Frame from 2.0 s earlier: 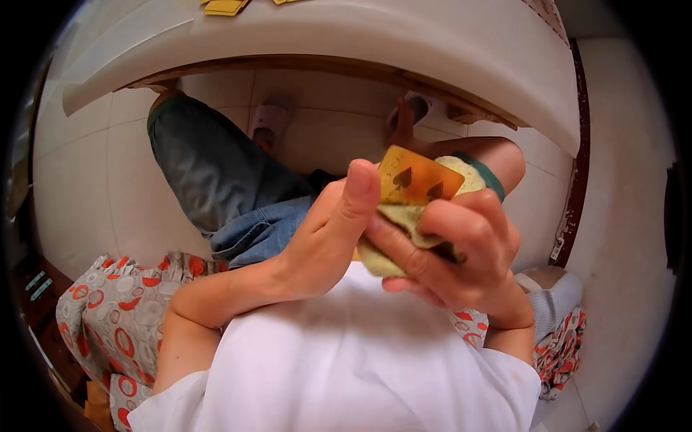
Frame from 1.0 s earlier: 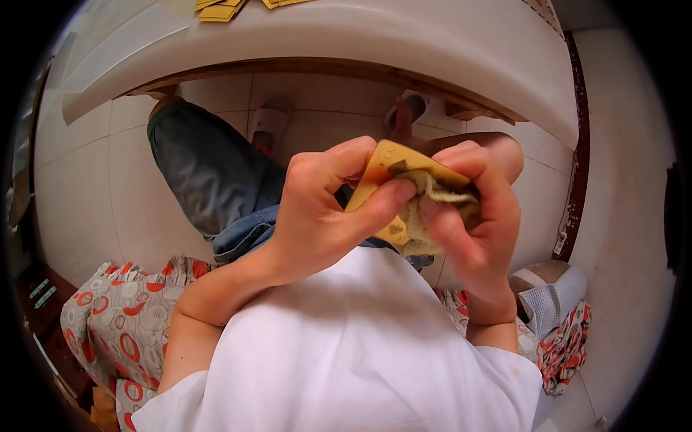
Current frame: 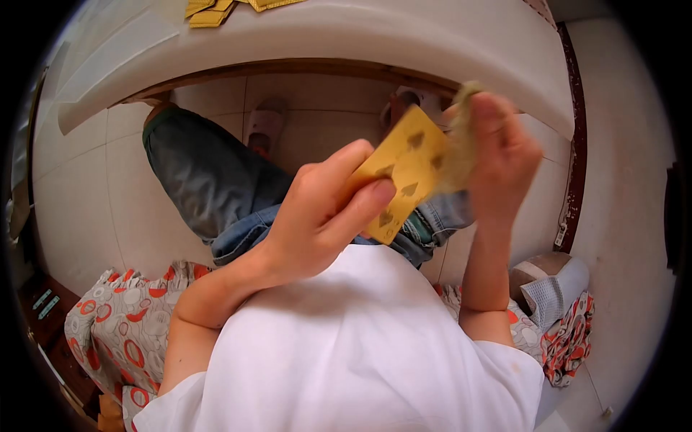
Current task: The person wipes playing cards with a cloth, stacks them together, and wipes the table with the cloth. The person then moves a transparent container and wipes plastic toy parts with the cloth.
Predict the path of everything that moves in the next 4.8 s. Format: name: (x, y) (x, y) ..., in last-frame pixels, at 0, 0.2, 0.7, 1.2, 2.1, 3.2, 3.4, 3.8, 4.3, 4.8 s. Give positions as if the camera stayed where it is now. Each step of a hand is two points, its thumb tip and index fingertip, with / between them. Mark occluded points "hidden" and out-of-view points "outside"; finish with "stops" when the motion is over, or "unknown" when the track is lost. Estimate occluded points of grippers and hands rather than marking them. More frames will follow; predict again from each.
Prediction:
yellow-green cloth: (460, 140) (490, 155) (462, 145) (381, 220) (542, 51) stops
gold six of spades card: (400, 173) (392, 168) (387, 174) (385, 133) (443, 164) (430, 163) (378, 204) (431, 181) (403, 267) (358, 346)
left hand: (395, 185)/(371, 193) (384, 180)/(373, 187) (377, 173)/(387, 176) (368, 140)/(382, 138) (356, 170)/(368, 217) (345, 109)/(424, 105) (365, 125)/(432, 118) (384, 204)/(408, 169) (368, 286)/(389, 239) (346, 333)/(337, 330)
right hand: (479, 86)/(463, 109) (546, 133)/(505, 119) (465, 91)/(461, 93) (371, 205)/(389, 198) (477, 118)/(468, 151) (278, 212)/(277, 100) (294, 127)/(312, 45) (417, 47)/(423, 25) (448, 247)/(441, 216) (393, 348)/(390, 326)

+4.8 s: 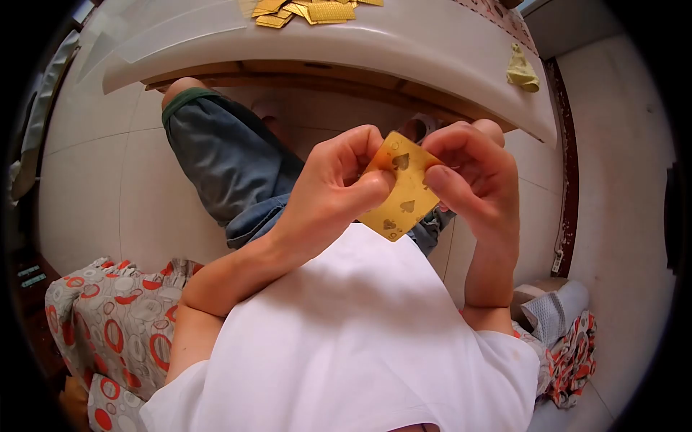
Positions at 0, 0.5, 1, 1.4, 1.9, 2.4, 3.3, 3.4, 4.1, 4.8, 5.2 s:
gold six of spades card: (398, 187) (365, 117) (278, 42) (288, 42) (355, 11) hidden hidden hidden hidden hidden hidden
stack of gold playing cards: hidden hidden outside (343, 10) (381, 11) (376, 14) (382, 19) (376, 25) (376, 31) outside outside
left hand: (387, 177)/(380, 174) (362, 107)/(358, 107) (285, 40)/(283, 26) (283, 31)/(293, 24) (358, 11)/(356, 1) (366, 27)/outside (362, 34)/outside (361, 42)/(376, 3) (349, 25)/(366, 9) outside outside
right hand: (427, 172)/(422, 155) (384, 98)/(383, 92) outside (351, 25)/(346, 0) (373, 20)/outside (377, 39)/(383, 8) (381, 31)/outside (377, 53)/(384, 8) (386, 65)/(388, 22) outside outside

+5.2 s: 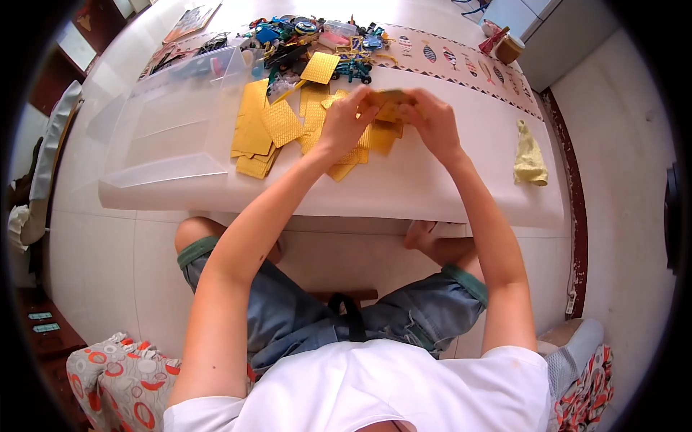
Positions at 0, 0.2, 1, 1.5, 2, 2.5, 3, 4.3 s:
stack of gold playing cards: (389, 106) (397, 90) (394, 120) (396, 125) (399, 130) (399, 129) (418, 143) (326, 239)
left hand: (377, 109)/(372, 96) (390, 104)/(379, 83) (384, 134)/(378, 115) (393, 140)/(389, 119) (392, 138)/(390, 116) (388, 137)/(388, 118) (411, 140)/(409, 124) (307, 221)/(331, 207)
right hand: (402, 105)/(405, 89) (407, 82)/(413, 69) (410, 126)/(415, 94) (399, 139)/(418, 103) (403, 144)/(432, 113) (396, 145)/(424, 115) (431, 155)/(435, 140) (339, 225)/(331, 197)

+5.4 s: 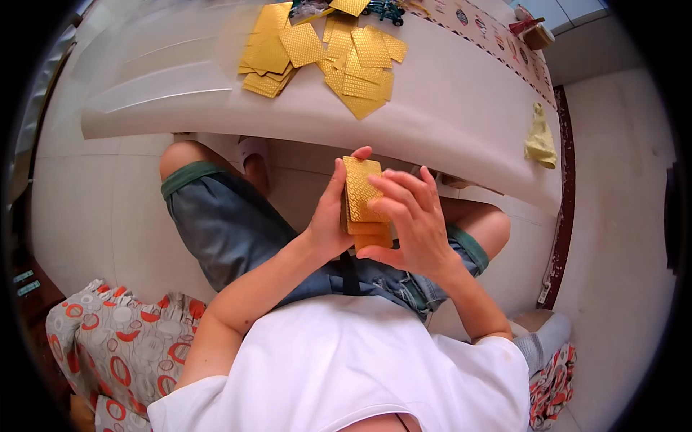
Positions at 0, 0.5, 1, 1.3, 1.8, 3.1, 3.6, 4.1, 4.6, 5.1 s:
stack of gold playing cards: (365, 198) (319, 186) (301, 178) (332, 177) (333, 175) (314, 196) (307, 197) (326, 194) (307, 192) (336, 197)
gold playing card with pips: hidden hidden hidden (353, 64) (353, 64) (353, 64) (354, 91) hidden hidden hidden
small bunch of gold cards: hidden hidden hidden hidden (350, 47) (350, 47) (350, 47) (350, 47) (388, 80) (402, 93)
left hand: (333, 158)/(372, 153) (284, 156)/(324, 145) (270, 149)/(301, 139) (314, 147)/(341, 138) (309, 141)/(351, 140) (287, 169)/(307, 158) (284, 171)/(304, 160) (293, 164)/(330, 149) (286, 168)/(309, 151) (320, 171)/(342, 154)
right hand: (358, 251)/(370, 200) (326, 247)/(325, 203) (348, 104)/(349, 66) (370, 132)/(373, 84) (344, 210)/(333, 162) (366, 177)/(363, 139) (352, 139)/(355, 110) (345, 149)/(343, 129) (392, 91)/(383, 76) (410, 123)/(423, 92)

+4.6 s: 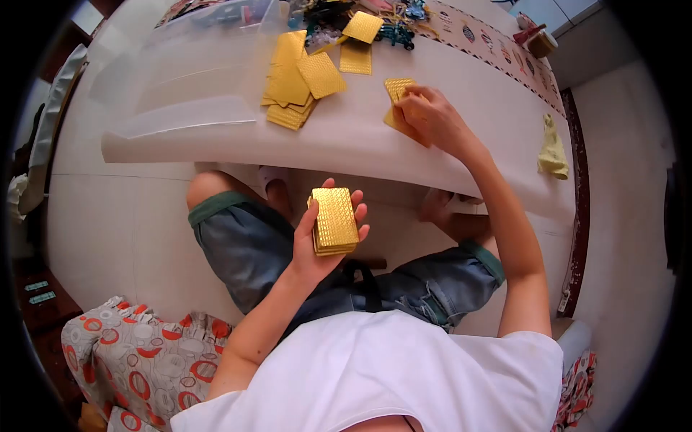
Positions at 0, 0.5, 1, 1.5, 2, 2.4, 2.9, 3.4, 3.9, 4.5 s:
stack of gold playing cards: (334, 220) (362, 224) (368, 221) (370, 219) (361, 206) (348, 210) (359, 229) (361, 257) (356, 245) (321, 234)
small bunch of gold cards: (404, 108) (419, 121) (412, 114) (400, 150) (379, 208) (356, 201) (367, 221) (369, 257) hidden hidden
left hand: (314, 198)/(334, 181) (347, 201)/(366, 183) (353, 199)/(372, 181) (364, 200)/(374, 184) (389, 214)/(353, 165) (342, 200)/(371, 172) (343, 207)/(384, 198) (343, 233)/(372, 209) (328, 218)/(359, 195) (303, 217)/(318, 195)
right hand: (409, 119)/(399, 103) (427, 148)/(438, 117) (401, 134)/(415, 107) (418, 173)/(405, 147) (387, 224)/(384, 207) (368, 264)/(366, 244) (373, 250)/(397, 203) (374, 242)/(372, 215) (365, 282)/(375, 260) (389, 148)/(392, 115)

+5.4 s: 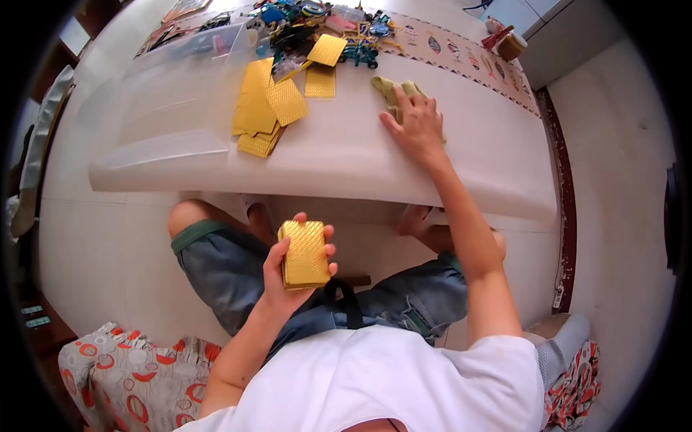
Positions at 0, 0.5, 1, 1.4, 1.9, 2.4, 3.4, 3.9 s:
yellow-green cloth: (400, 97) (500, 146) (536, 170) stops
stack of gold playing cards: (304, 255) (264, 250) (270, 250) (265, 244) (295, 242) (276, 229) (284, 243) (304, 246)
gold playing card: (327, 50) (327, 50) (327, 50) (327, 50) (327, 50) (272, 163) hidden hidden
gold playing card: (320, 82) (320, 82) (320, 82) (326, 86) (303, 249) hidden hidden hidden
loose pile of gold cards: (264, 104) (264, 104) (264, 104) (264, 104) (264, 104) (264, 104) (380, 120) (393, 129)
left hand: (285, 238)/(302, 216) (237, 238)/(258, 208) (247, 238)/(266, 210) (240, 234)/(263, 203) (282, 227)/(291, 201) (238, 214)/(264, 189) (255, 222)/(282, 203) (272, 225)/(302, 206)
right hand: (394, 114)/(398, 95) (518, 161)/(511, 146) (341, 199)/(330, 190) (330, 122)/(334, 97) (308, 226)/(306, 203) (294, 172)/(278, 157) (369, 138)/(368, 112) (419, 186)/(422, 152)

